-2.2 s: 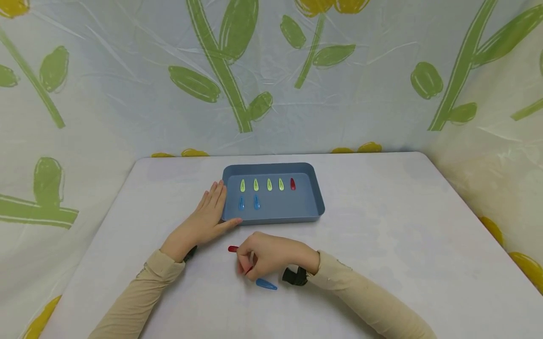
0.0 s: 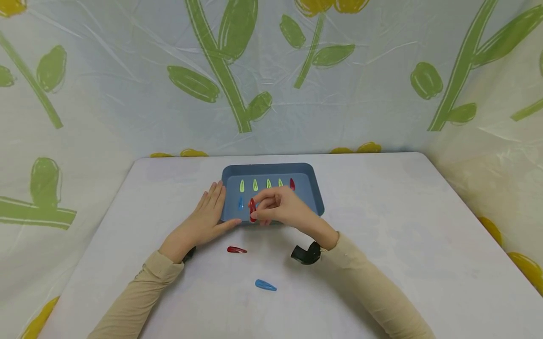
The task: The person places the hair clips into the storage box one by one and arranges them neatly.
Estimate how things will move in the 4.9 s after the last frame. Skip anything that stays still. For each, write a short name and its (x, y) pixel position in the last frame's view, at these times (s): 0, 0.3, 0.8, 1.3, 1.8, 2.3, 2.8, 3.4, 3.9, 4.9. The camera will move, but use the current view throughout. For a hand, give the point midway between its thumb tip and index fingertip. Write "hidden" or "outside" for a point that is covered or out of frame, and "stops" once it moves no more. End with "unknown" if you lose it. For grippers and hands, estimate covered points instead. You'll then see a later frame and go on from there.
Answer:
red hair clip: (253, 210) (259, 197) (265, 186) (266, 183) (269, 185) (271, 192) (270, 201) stops
right hand: (252, 214) (258, 196) (264, 186) (264, 181) (267, 182) (270, 190) (270, 199) stops

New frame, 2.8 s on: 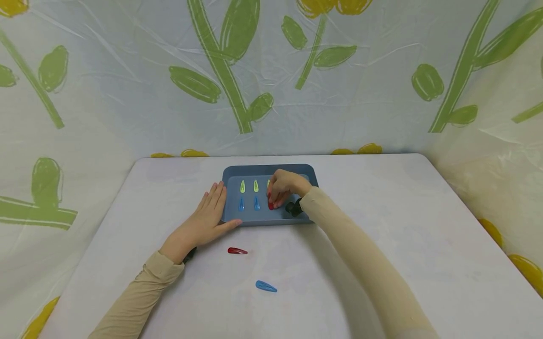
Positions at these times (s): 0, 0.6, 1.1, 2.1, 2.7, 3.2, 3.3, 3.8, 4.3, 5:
right hand: (271, 199) (271, 201) (271, 201) (271, 201) (271, 201) (273, 196) (273, 193) (272, 184) (271, 197) (266, 219)

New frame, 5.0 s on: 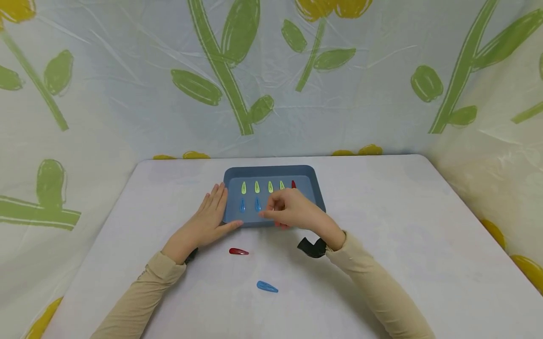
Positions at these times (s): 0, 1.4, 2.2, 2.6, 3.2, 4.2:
right hand: (267, 219) (236, 256) (242, 262) (241, 263) (243, 262) (247, 258)

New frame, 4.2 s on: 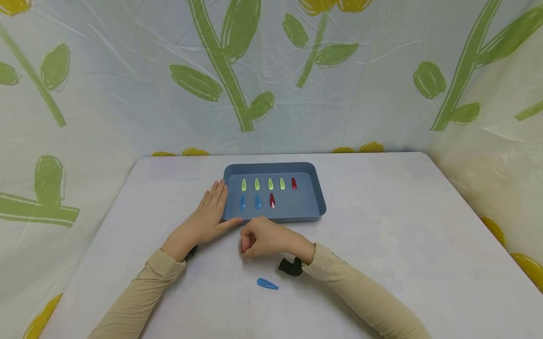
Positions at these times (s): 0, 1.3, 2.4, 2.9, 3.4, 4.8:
red hair clip: (243, 250) (246, 236) (255, 217) (263, 201) (274, 190) (286, 186)
right hand: (247, 255) (247, 245) (251, 217) (259, 200) (269, 189) (286, 182)

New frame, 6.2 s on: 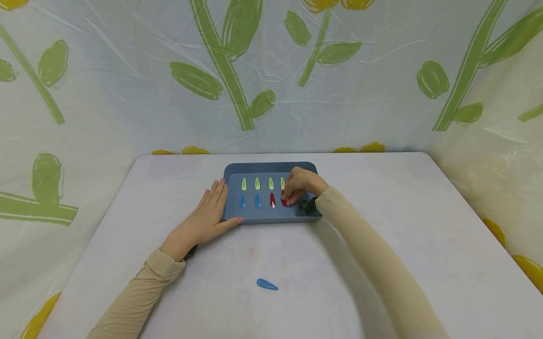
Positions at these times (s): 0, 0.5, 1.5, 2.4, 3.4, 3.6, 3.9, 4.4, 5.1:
right hand: (285, 197) (286, 199) (287, 199) (291, 187) (276, 225) (272, 235) (268, 247) (267, 270) (270, 288)

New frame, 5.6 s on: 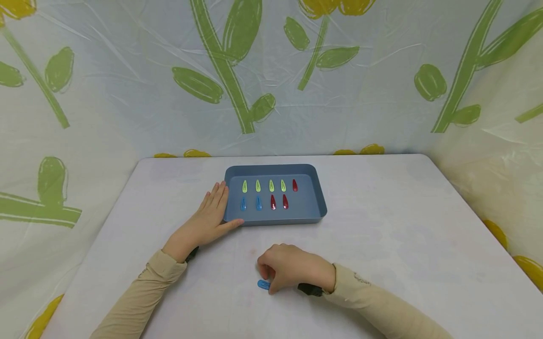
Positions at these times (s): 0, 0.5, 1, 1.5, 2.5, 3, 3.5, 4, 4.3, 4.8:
blue hair clip: (267, 285) (266, 285) (264, 283) (263, 282) (268, 268) (273, 252) (278, 239) (283, 224) (285, 214) (292, 198)
right hand: (271, 289) (273, 290) (272, 286) (271, 285) (275, 268) (281, 253) (282, 244) (284, 228) (284, 215) (293, 195)

